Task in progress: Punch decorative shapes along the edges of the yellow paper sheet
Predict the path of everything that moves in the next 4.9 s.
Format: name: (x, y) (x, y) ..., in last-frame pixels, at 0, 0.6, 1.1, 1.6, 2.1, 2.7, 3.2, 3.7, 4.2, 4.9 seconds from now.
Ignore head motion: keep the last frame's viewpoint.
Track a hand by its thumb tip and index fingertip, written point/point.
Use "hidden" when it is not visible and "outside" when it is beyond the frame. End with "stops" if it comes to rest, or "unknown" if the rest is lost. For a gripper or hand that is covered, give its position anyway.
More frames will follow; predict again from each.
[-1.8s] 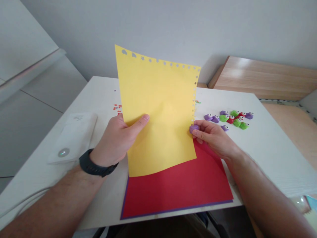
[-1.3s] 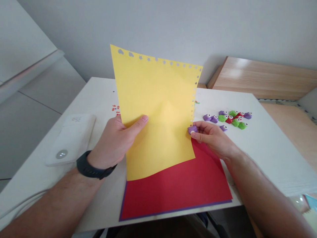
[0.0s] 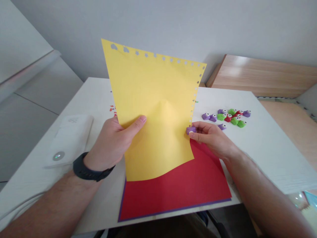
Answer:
purple craft punch: (191, 131) (191, 130) (191, 131) (191, 131) (192, 130) (192, 130) (192, 130) (190, 130) (195, 123) hidden
right hand: (189, 134)/(188, 128) (189, 133)/(188, 127) (189, 134)/(188, 127) (188, 134)/(188, 129) (189, 132)/(189, 129) (188, 132)/(190, 130) (187, 132)/(190, 131) (186, 132)/(188, 130) (194, 124)/(193, 121) unknown

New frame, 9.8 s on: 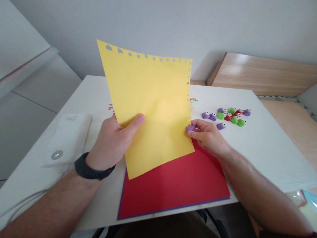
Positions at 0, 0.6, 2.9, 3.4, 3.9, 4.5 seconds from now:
yellow paper sheet: (154, 111) (154, 110) (157, 127) stops
purple craft punch: (190, 130) (189, 128) (204, 118) (201, 117) (199, 117) (198, 115)
left hand: (147, 116)/(145, 107) (147, 116)/(145, 106) (151, 121)/(151, 116) (150, 121)/(151, 116) unknown
right hand: (186, 132)/(187, 128) (185, 131)/(187, 128) (200, 117)/(201, 119) unknown

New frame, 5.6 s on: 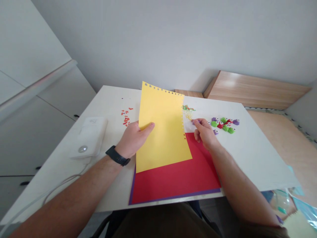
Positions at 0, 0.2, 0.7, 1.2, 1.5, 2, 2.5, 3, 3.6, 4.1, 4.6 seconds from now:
yellow paper sheet: (161, 128) (161, 128) (161, 128) (166, 138) (167, 147) (166, 149) (166, 152) (166, 154) stops
purple craft punch: (196, 122) (196, 120) (199, 122) (203, 131) (211, 144) (216, 147) stops
left hand: (156, 124)/(156, 121) (156, 124)/(156, 121) (156, 123)/(155, 118) (161, 130)/(164, 127) (163, 135)/(166, 130) (162, 137)/(165, 134) (162, 138)/(163, 142) stops
right hand: (194, 119)/(195, 123) (195, 118)/(195, 122) (199, 118)/(200, 121) (200, 131)/(201, 128) (209, 144)/(210, 141) (218, 143)/(217, 144) (202, 129)/(201, 119) (210, 127)/(210, 123) (213, 125)/(220, 117) (212, 122)/(218, 116) (212, 123)/(222, 116)

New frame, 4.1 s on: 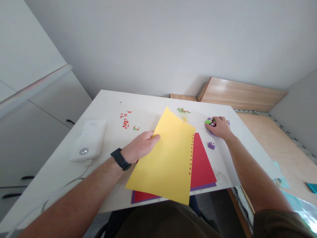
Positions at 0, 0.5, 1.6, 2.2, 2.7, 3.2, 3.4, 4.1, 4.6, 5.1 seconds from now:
yellow paper sheet: (168, 153) (168, 154) (169, 155) (168, 156) (168, 156) (168, 156) (168, 157) (169, 163) (165, 151) (150, 116)
bunch of colorful craft punches: (212, 123) (212, 123) (206, 117) (205, 119) stops
green and yellow paper cutouts: (184, 114) (184, 114) (184, 114) (184, 114) (177, 113) (184, 120) stops
left hand: (164, 139)/(165, 143) (164, 139)/(165, 143) (163, 138)/(163, 144) (162, 138)/(161, 144) (162, 138)/(162, 144) (163, 138)/(161, 145) (163, 139)/(161, 146) (164, 142)/(163, 149) (159, 134)/(160, 142) (138, 113)/(145, 114)
right hand: (206, 124)/(212, 118) (207, 125)/(215, 118) (201, 118)/(206, 111) (197, 108)/(199, 103) (179, 114)/(175, 110) (185, 113)/(181, 109) (187, 109)/(181, 109) (185, 114)/(179, 116) (188, 111)/(180, 110) (199, 108)/(191, 106)

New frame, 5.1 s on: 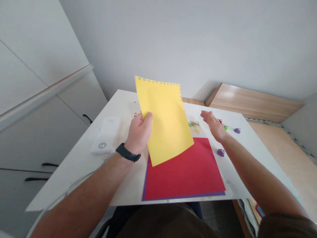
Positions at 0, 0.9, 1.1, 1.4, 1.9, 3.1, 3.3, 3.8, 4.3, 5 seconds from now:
yellow paper sheet: (164, 118) (69, 73) (72, 74) (79, 77) (86, 82) (90, 82) (91, 82) (91, 82) (94, 83) (98, 86)
red paper cutouts: (136, 115) hidden hidden hidden (159, 127) (173, 125) (173, 125) (176, 123) (183, 125) (189, 125)
left hand: (154, 114)/(159, 115) (82, 95)/(84, 85) (84, 95)/(90, 85) (86, 95)/(91, 86) (90, 95)/(94, 87) (93, 95)/(98, 88) (94, 96)/(99, 89) (94, 96)/(98, 88) (97, 97)/(99, 87) (97, 95)/(97, 85)
right hand: (211, 113)/(201, 110) (128, 122)/(129, 111) (130, 118)/(129, 112) (149, 120)/(146, 114) (168, 127)/(169, 117) (141, 142)/(146, 127) (128, 144)/(133, 128) (167, 141)/(175, 125) (161, 136)/(171, 122) (167, 140)/(177, 125)

